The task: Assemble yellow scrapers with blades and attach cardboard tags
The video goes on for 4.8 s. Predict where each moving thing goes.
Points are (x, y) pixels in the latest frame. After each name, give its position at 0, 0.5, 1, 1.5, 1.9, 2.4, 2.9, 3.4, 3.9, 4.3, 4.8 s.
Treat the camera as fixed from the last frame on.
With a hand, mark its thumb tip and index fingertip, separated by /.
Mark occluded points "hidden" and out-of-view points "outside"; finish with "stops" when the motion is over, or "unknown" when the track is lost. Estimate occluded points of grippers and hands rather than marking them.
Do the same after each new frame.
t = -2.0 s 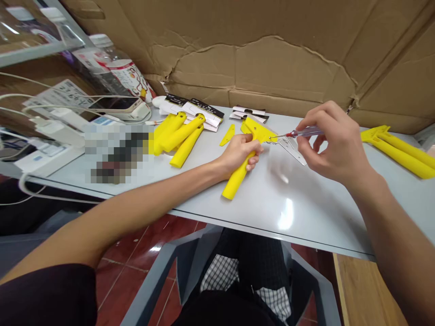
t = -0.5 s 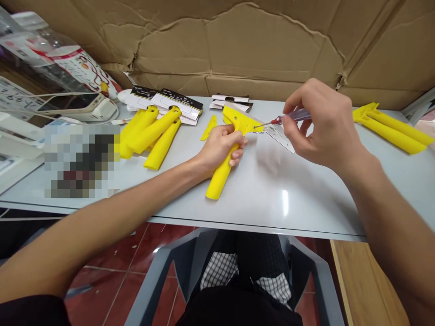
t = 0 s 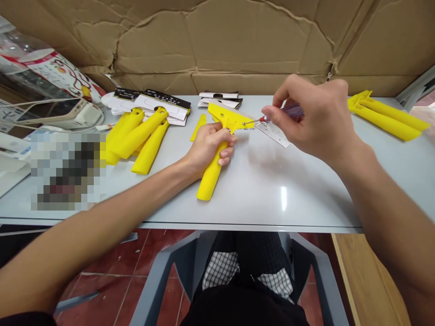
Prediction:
right hand: (267, 107)/(272, 111) (266, 110)/(275, 112) (273, 116)/(271, 109) (270, 102)/(265, 95) (267, 109)/(270, 98) (261, 107)/(282, 115) (265, 106)/(274, 113) (268, 108)/(275, 114) (270, 110)/(277, 111) (273, 116)/(271, 114) (266, 118)/(267, 119)

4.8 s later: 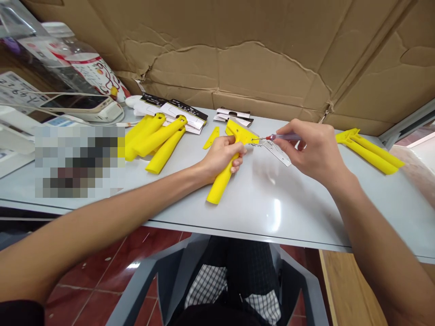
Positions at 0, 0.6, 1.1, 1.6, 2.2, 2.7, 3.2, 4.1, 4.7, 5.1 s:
clear-handled screwdriver with red collar: (281, 138) (281, 135) (281, 137) (281, 137) (282, 138) (281, 139) (281, 140) (294, 145) hidden hidden
right hand: (277, 141)/(277, 142) (285, 141)/(281, 137) (279, 137)/(282, 140) (282, 140)/(281, 141) (276, 138)/(282, 140) (279, 143)/(276, 141) (279, 141)/(274, 143) (296, 151)/(291, 147) (286, 145)/(282, 142) (281, 142)/(273, 143)

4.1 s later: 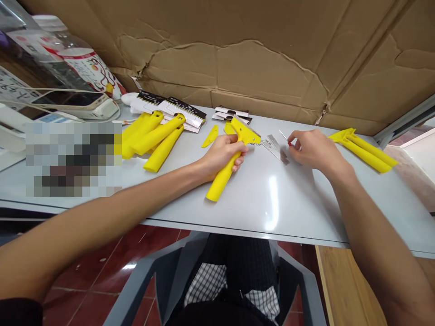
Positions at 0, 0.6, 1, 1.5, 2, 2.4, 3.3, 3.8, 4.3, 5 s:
yellow scraper with blade: (230, 163) (230, 163) (230, 163) (232, 161) (237, 159) (238, 157) (237, 163) (239, 163) (241, 167) (240, 167)
left hand: (251, 151)/(244, 146) (250, 151)/(243, 146) (250, 150)/(244, 145) (243, 136)/(248, 144) (248, 135)/(249, 130) (251, 136)/(252, 135) (258, 143)/(247, 144) (256, 142)/(246, 146) (258, 145)/(249, 146) (258, 147)/(250, 145)
right hand: (294, 150)/(289, 146) (285, 144)/(280, 141) (280, 141)/(271, 142) (277, 143)/(274, 147) (276, 143)/(273, 147) (277, 143)/(274, 148) (278, 144)/(278, 152) (278, 143)/(273, 147) (272, 134)/(271, 139) (263, 143)/(262, 147)

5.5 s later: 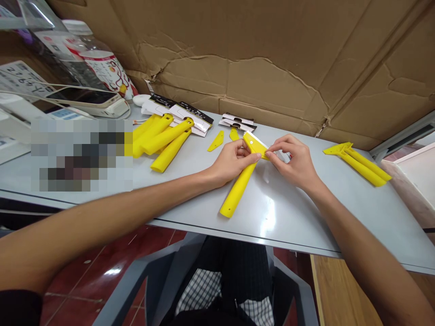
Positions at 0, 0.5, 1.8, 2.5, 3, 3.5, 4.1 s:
yellow scraper with blade: (244, 173) (244, 173) (244, 171) (242, 163) stops
left hand: (263, 157)/(256, 152) (262, 156)/(256, 153) (259, 151)/(253, 144) (252, 161)/(265, 148) (254, 159)/(267, 149) (257, 152)/(261, 138) (255, 150)/(255, 140)
right hand: (268, 153)/(266, 154) (270, 152)/(267, 155) (271, 152)/(273, 145) (266, 149)/(272, 148) (273, 140)/(275, 146) (275, 154)/(267, 153) (278, 150)/(270, 147)

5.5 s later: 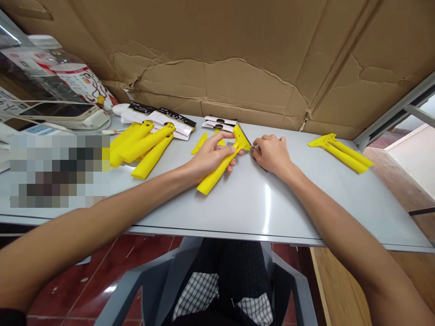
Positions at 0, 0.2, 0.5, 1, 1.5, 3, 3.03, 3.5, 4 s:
yellow scraper with blade: (226, 161) (227, 162) (227, 162) (226, 162) (228, 173) stops
left hand: (238, 149)/(237, 139) (239, 150)/(237, 140) (237, 149)/(236, 140) (235, 148)/(234, 139) (240, 157)/(242, 147) (242, 158)/(243, 148) (242, 157)/(243, 148) (242, 158)/(244, 148) (247, 157)/(244, 148)
right hand: (257, 148)/(255, 151) (258, 147)/(255, 152) (259, 147)/(256, 153) (259, 141)/(256, 145) (245, 145)/(244, 150) (248, 145)/(246, 148) stops

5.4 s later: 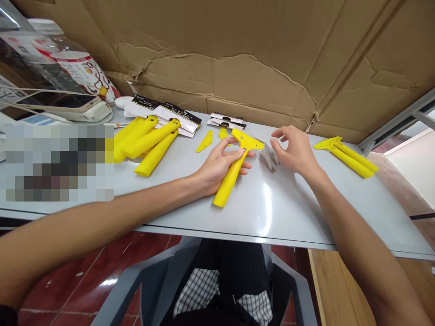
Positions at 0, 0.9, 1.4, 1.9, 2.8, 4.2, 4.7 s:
clear-handled screwdriver with red collar: hidden (282, 154) (270, 147) (270, 147) (275, 141) (270, 139) (270, 137)
right hand: (272, 140)/(271, 140) (286, 157)/(282, 154) (266, 150)/(259, 148) (267, 149)/(259, 148) (271, 132)/(280, 139) (276, 132)/(272, 136) (272, 142)/(267, 139)

